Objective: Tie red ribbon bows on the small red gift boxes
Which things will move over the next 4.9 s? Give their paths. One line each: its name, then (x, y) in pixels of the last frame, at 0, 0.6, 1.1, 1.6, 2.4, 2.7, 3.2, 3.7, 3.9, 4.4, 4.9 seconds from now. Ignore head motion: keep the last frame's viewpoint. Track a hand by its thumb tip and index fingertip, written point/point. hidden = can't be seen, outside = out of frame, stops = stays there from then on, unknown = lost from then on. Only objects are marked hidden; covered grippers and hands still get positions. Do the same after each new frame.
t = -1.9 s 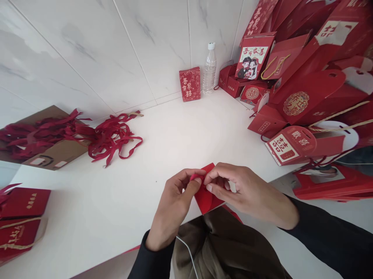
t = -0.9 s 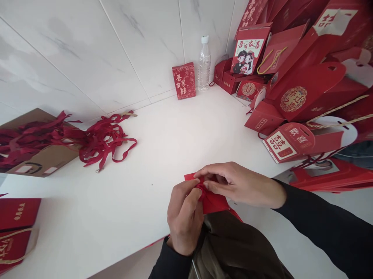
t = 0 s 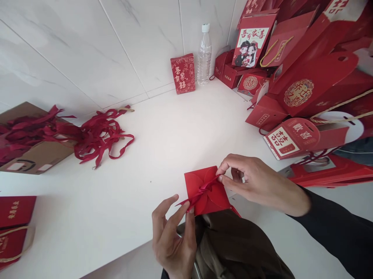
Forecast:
left hand: (186, 210)/(189, 204) (182, 209)/(182, 212) (199, 211)/(200, 193) (199, 207)/(201, 196) (193, 193)/(204, 185) (189, 197)/(198, 185) (198, 187)/(197, 190) (193, 184)/(196, 185) (197, 190)/(197, 184) (193, 210)/(197, 211) (192, 211)/(196, 217)
right hand: (223, 176)/(222, 181) (226, 178)/(226, 182) (215, 182)/(210, 183) (215, 176)/(206, 175) (211, 182)/(219, 191) (206, 182)/(208, 187) (206, 202)/(222, 209) (213, 199)/(217, 202) (207, 174)/(200, 166) (205, 183)/(214, 185) (211, 178)/(220, 182)

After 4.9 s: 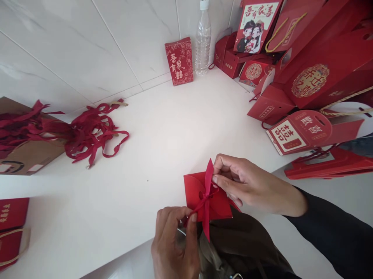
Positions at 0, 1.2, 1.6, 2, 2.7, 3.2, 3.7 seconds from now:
red ribbon for a bow: (206, 197) (205, 196) (208, 189) (210, 187) (209, 187) (206, 186) (204, 184)
left hand: (190, 213)/(195, 220) (193, 204)/(199, 192) (200, 196)/(197, 177) (202, 191)/(208, 189) (204, 187)/(205, 186) (197, 185)/(201, 184) (198, 183)/(198, 186)
right hand: (211, 180)/(220, 183) (213, 173)/(207, 171) (218, 173)/(213, 176) (217, 175)/(209, 171) (211, 172)/(205, 170) (213, 172)/(205, 170) (210, 174)/(205, 170)

